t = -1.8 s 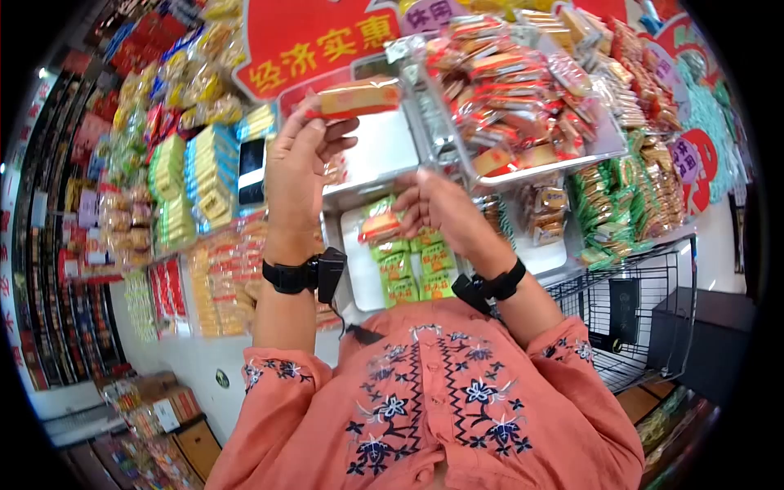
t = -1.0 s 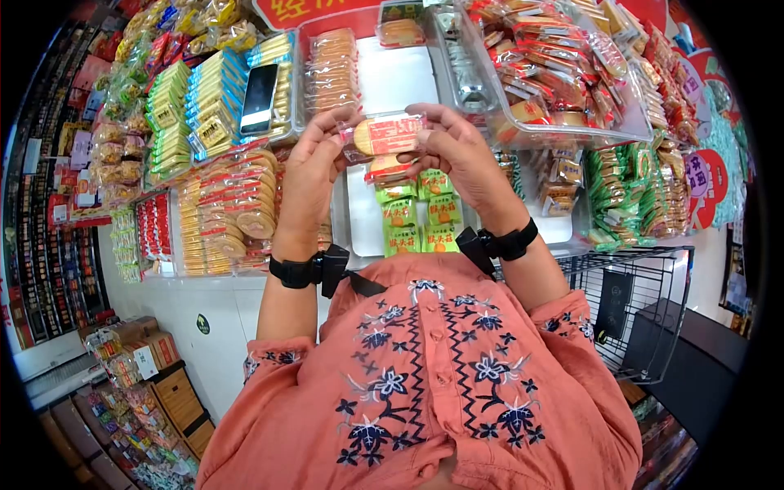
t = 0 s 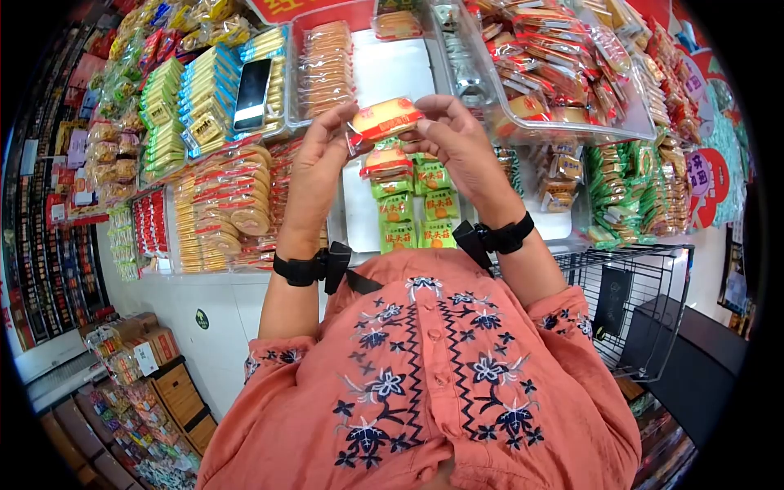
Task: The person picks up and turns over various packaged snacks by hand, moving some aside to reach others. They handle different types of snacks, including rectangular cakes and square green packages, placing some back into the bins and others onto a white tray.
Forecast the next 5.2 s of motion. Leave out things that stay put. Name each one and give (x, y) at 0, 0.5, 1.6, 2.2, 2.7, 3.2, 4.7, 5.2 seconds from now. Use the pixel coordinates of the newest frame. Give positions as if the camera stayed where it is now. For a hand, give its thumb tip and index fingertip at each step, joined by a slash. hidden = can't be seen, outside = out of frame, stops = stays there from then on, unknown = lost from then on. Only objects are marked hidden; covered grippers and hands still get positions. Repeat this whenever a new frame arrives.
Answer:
red-edged biscuit packet: (385, 119) (381, 126) (393, 153) (392, 160) hidden hidden hidden hidden
stack of red-edged biscuit packets: (386, 163) (386, 163) (386, 163) (391, 169) (391, 164) (396, 172) (408, 32) (406, 31)
left hand: (347, 138)/(354, 107) (355, 130)/(357, 110) (380, 151)/(379, 149) (384, 170)/(379, 154) (380, 184)/(376, 152) (382, 195)/(379, 159) (396, 51)/(390, 28) (396, 49)/(385, 22)
right hand: (425, 121)/(416, 107) (418, 129)/(410, 116) (407, 151)/(422, 151) (402, 160)/(408, 166) (404, 180)/(404, 148) (410, 191)/(408, 152) (413, 111)/(413, 92) (411, 111)/(410, 92)

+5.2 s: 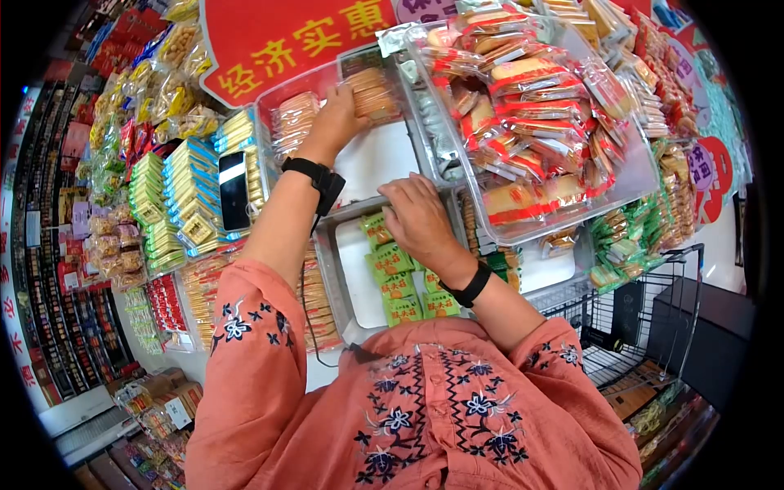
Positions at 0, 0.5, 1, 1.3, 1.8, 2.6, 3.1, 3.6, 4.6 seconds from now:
red-edged biscuit packet: hidden hidden hidden hidden hidden (503, 15) (512, 19) (523, 8) (390, 271)
left hand: (368, 121)/(351, 91) (370, 118)/(351, 93) (372, 115)/(356, 91) (372, 117)/(355, 88) (370, 98)/(355, 88) (496, 31)/outside (509, 39)/(491, 13) (508, 7)/outside (380, 294)/(373, 268)

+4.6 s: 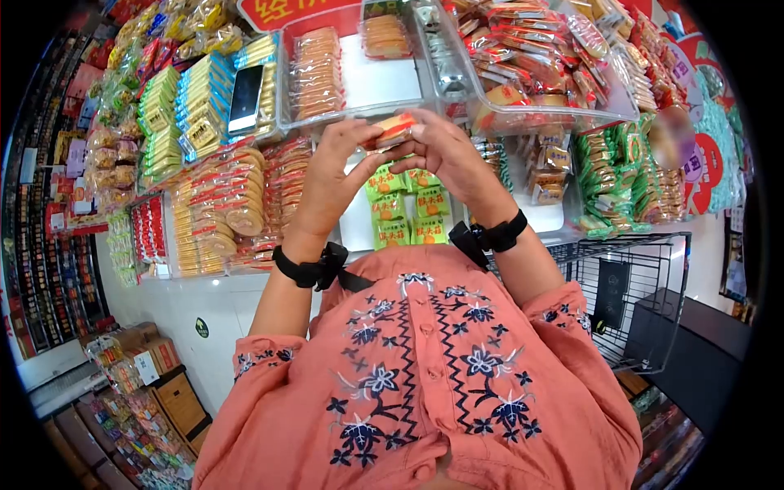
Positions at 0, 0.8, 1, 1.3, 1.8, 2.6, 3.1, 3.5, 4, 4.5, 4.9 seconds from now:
red-edged biscuit packet: (393, 129) (376, 142) (376, 140) (376, 141) (380, 157) (385, 174) stops
red-edged biscuit packet: (588, 34) (588, 34) (588, 34) (588, 34) (588, 34) (588, 34) (588, 34) (583, 35) (607, 21) (383, 129) (356, 157)
left hand: (379, 158)/(377, 128) (340, 145)/(339, 133) (341, 146)/(342, 135) (342, 147)/(347, 139) (353, 157)/(355, 160) (342, 149)/(340, 147) (344, 143)/(345, 141) (348, 147)/(350, 146) (344, 152)/(347, 152) (323, 137)/(357, 144) (325, 148)/(345, 138)
right hand: (419, 125)/(395, 117) (404, 144)/(387, 126) (404, 138)/(394, 123) (404, 138)/(397, 124) (416, 153)/(414, 144) (582, 104)/(566, 109) (616, 57)/(623, 48) (601, 50)/(610, 48) (629, 42)/(635, 39) (422, 147)/(418, 117) (390, 177)/(376, 160)

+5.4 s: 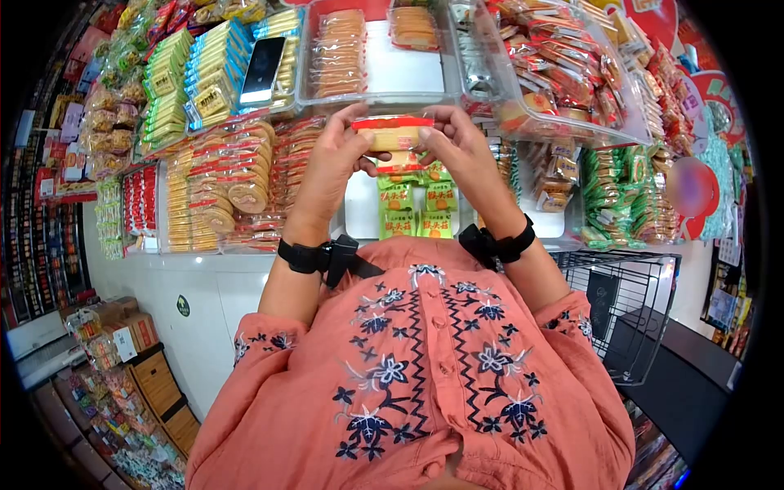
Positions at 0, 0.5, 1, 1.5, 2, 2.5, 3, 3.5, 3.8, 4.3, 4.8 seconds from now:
red-edged biscuit packet: (393, 134) (398, 118) (391, 146) (398, 151) (399, 159) stops
red-edged biscuit packet: hidden hidden hidden hidden hidden hidden (625, 67) (618, 63) (641, 64) (445, 78) (390, 107)
left hand: (370, 131)/(368, 110) (373, 128)/(374, 116) (381, 132)/(388, 128) (381, 151)/(380, 147) (383, 157)/(377, 151) (364, 112)/(365, 110) (356, 89)/(366, 91) (363, 100)/(372, 101) (371, 101)/(380, 103) (417, 93)/(440, 91) (382, 116)/(394, 105)
right hand: (425, 131)/(423, 119) (427, 128)/(422, 116) (419, 133)/(417, 127) (419, 149)/(417, 147) (417, 158)/(418, 156) (456, 163)/(450, 169) (642, 80)/(642, 76) (633, 79)/(636, 81) (666, 87)/(661, 88) (488, 114)/(496, 104) (440, 103)/(434, 90)

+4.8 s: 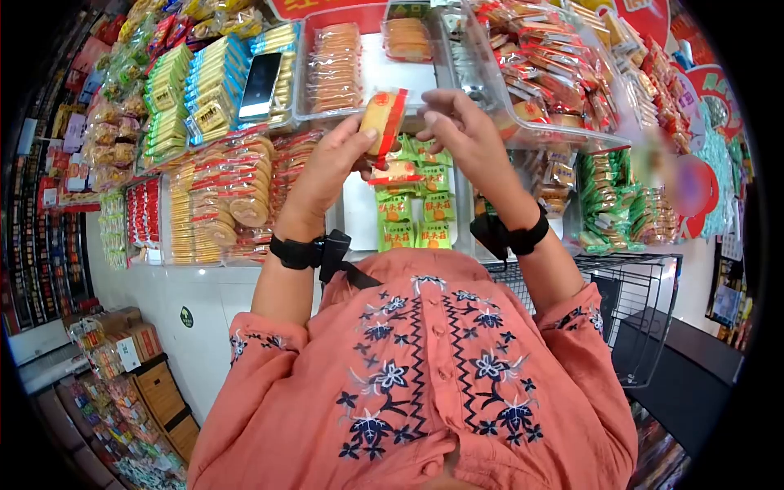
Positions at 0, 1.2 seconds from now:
red-edged biscuit packet: (382, 121) (396, 170)
left hand: (374, 131)/(387, 120) (380, 165)/(374, 160)
right hand: (430, 116)/(424, 103) (414, 170)/(419, 168)

